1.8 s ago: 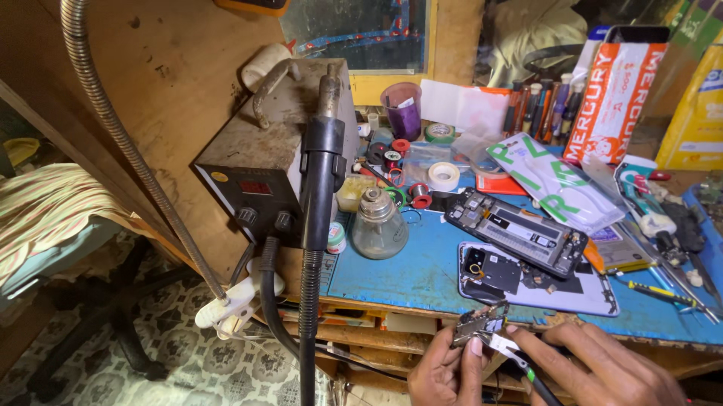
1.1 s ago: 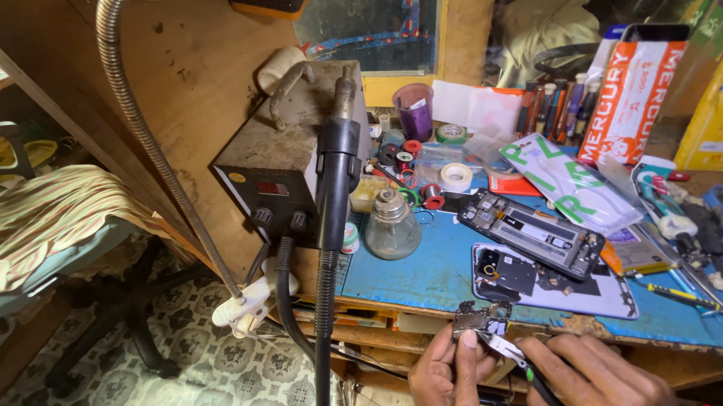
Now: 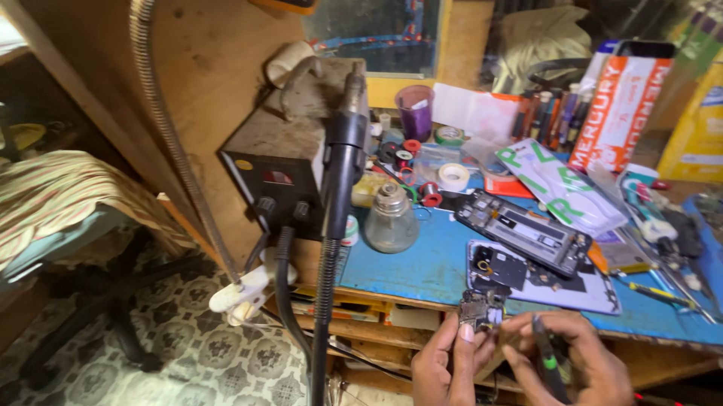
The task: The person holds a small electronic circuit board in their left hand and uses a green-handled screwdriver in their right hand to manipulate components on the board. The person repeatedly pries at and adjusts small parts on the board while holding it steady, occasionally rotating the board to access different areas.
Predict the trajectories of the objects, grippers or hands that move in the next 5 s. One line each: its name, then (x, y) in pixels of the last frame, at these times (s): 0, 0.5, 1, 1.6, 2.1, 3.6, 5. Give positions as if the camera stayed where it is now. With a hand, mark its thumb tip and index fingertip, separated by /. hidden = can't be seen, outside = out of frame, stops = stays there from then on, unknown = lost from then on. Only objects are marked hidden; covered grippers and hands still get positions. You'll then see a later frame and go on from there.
small phone circuit board: (481, 310) (489, 323) (468, 313) (472, 316) (471, 322) (505, 327) (516, 337)
black and green handled cutting pliers: (549, 360) (525, 359) hidden hidden (647, 396) (575, 386) (569, 373)
left hand: (465, 328)/(473, 301) (478, 328)/(486, 307) (450, 318)/(457, 304) (451, 323)/(460, 301) (442, 316)/(449, 297) (489, 339)/(492, 310) (491, 345)/(503, 315)
right hand: (510, 347)/(530, 324) (502, 361)/(514, 330) (538, 386)/(559, 341) outside/(638, 374) (626, 400)/(612, 351) (568, 404)/(537, 345) (571, 397)/(544, 350)

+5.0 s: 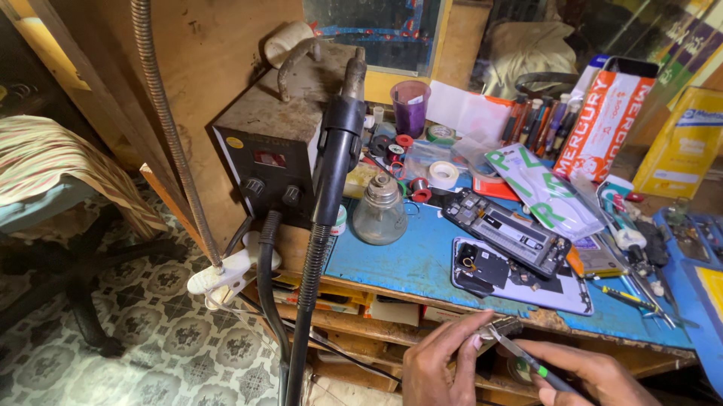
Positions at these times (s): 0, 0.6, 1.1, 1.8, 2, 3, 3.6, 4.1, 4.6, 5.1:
small phone circuit board: (497, 332) (494, 327) (491, 327) (499, 339) (498, 341) (508, 338) (490, 315) (489, 346) (448, 323) (451, 319)
black and green handled cutting pliers: (540, 369) (538, 366) (530, 370) (567, 332) (553, 323) (567, 322) (541, 314) (548, 316) (545, 348) (518, 346)
left hand: (473, 338)/(486, 309) (469, 335)/(477, 301) (466, 335)/(475, 302) (481, 345)/(488, 311) (487, 346)/(488, 309) (484, 340)/(487, 315) (480, 340)/(463, 306) (479, 347)/(479, 330) (455, 316)/(457, 307) (471, 314)/(469, 305)
right hand: (541, 392)/(518, 347) (544, 390)/(530, 340) (537, 385)/(529, 337) (523, 355)/(538, 313) (517, 350)/(530, 312) (531, 346)/(546, 308) (511, 342)/(514, 304) (515, 341)/(519, 303) (533, 360)/(524, 307) (515, 354)/(511, 310)

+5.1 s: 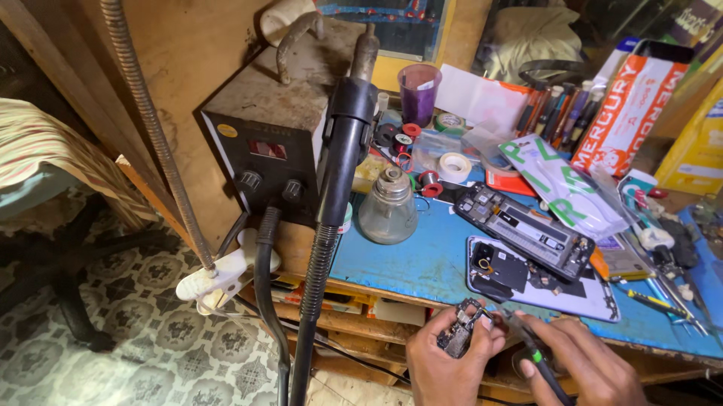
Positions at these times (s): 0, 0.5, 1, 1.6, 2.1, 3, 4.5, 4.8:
small phone circuit board: (464, 325) (469, 328) (472, 332) (471, 330) (468, 326) (463, 332) (494, 315) (498, 289)
black and green handled cutting pliers: (535, 354) (525, 359) (525, 357) (527, 358) (529, 356) (536, 364) (567, 374) (592, 352)
left hand: (486, 320)/(483, 310) (485, 321)/(485, 303) (487, 326)/(488, 305) (485, 321)/(490, 307) (482, 319)/(487, 310) (472, 318)/(477, 301) (490, 337)/(489, 313) (485, 307)/(486, 291)
right hand: (531, 362)/(529, 315) (523, 364)/(520, 315) (525, 365)/(521, 318) (527, 363)/(525, 325) (526, 363)/(519, 326) (531, 372)/(537, 330) (531, 362)/(551, 331) (559, 373)/(556, 311)

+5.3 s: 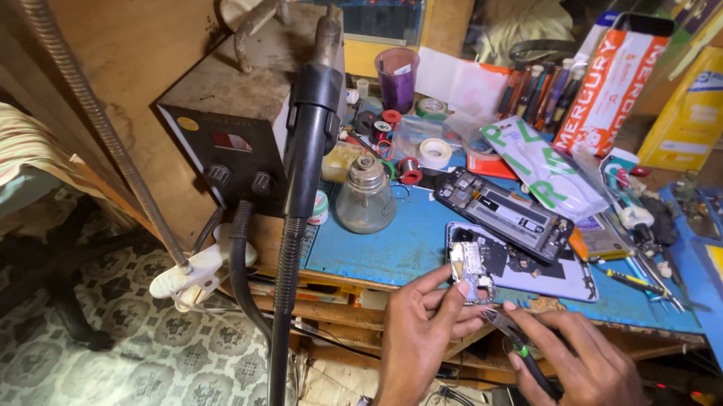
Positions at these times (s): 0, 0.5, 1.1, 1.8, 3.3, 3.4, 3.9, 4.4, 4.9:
black and green handled cutting pliers: (523, 350) (515, 340) (517, 340) (521, 342) (534, 356) (526, 353) (524, 348) (524, 357) (505, 377)
right hand: (518, 357)/(513, 307) (514, 346)/(508, 300) (522, 349)/(508, 300) (530, 352)/(512, 303) (519, 360)/(539, 318) (520, 357)/(532, 313) (520, 349)/(527, 308) (518, 358)/(532, 325) (502, 376)/(510, 351)

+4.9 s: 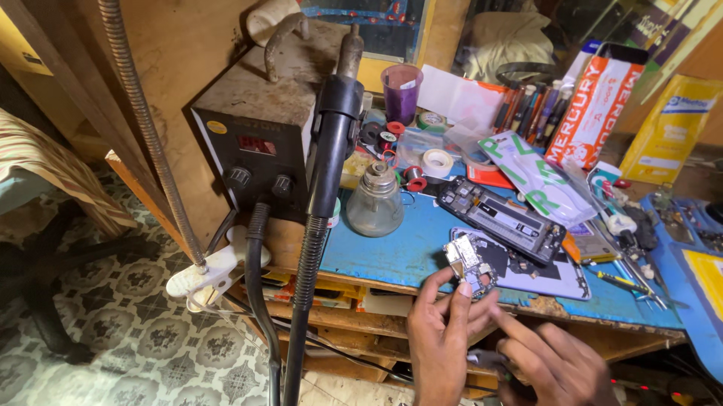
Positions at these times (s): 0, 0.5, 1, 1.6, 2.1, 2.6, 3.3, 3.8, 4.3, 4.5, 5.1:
black and green handled cutting pliers: (508, 365) (530, 337) (513, 335) (517, 333) (509, 343) (501, 348) (530, 353) (504, 347) (504, 341) (507, 339) (499, 348)
right hand: (504, 366)/(514, 340) (528, 345)/(533, 302) (509, 340)/(516, 298) (518, 340)/(518, 301) (507, 350)/(517, 318) (495, 356)/(511, 326) (528, 365)/(533, 319) (502, 357)/(507, 310) (508, 353)/(505, 307) (513, 355)/(508, 311) (504, 368)/(515, 325)

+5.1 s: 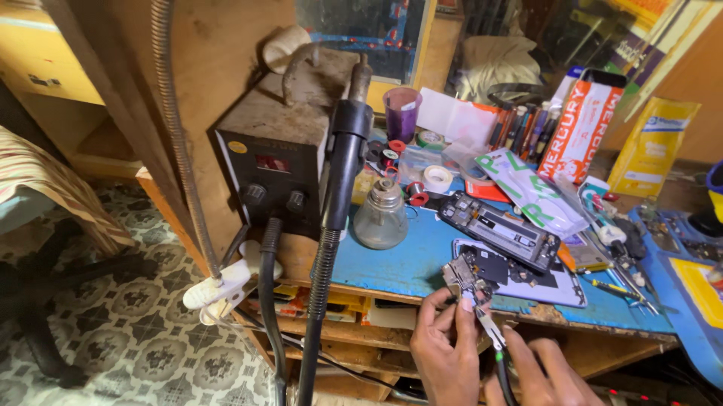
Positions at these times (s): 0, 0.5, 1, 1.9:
small phone circuit board: (468, 282) (475, 292) (485, 300) (494, 302)
black and green handled cutting pliers: (499, 353) (531, 371) (534, 376) (537, 375)
left hand: (466, 302)/(461, 288) (475, 308)/(471, 295) (483, 317)/(476, 310) (490, 317)/(481, 310)
right hand: (504, 372)/(513, 330) (527, 379)/(535, 332) (533, 391)/(535, 334) (534, 385)/(545, 349)

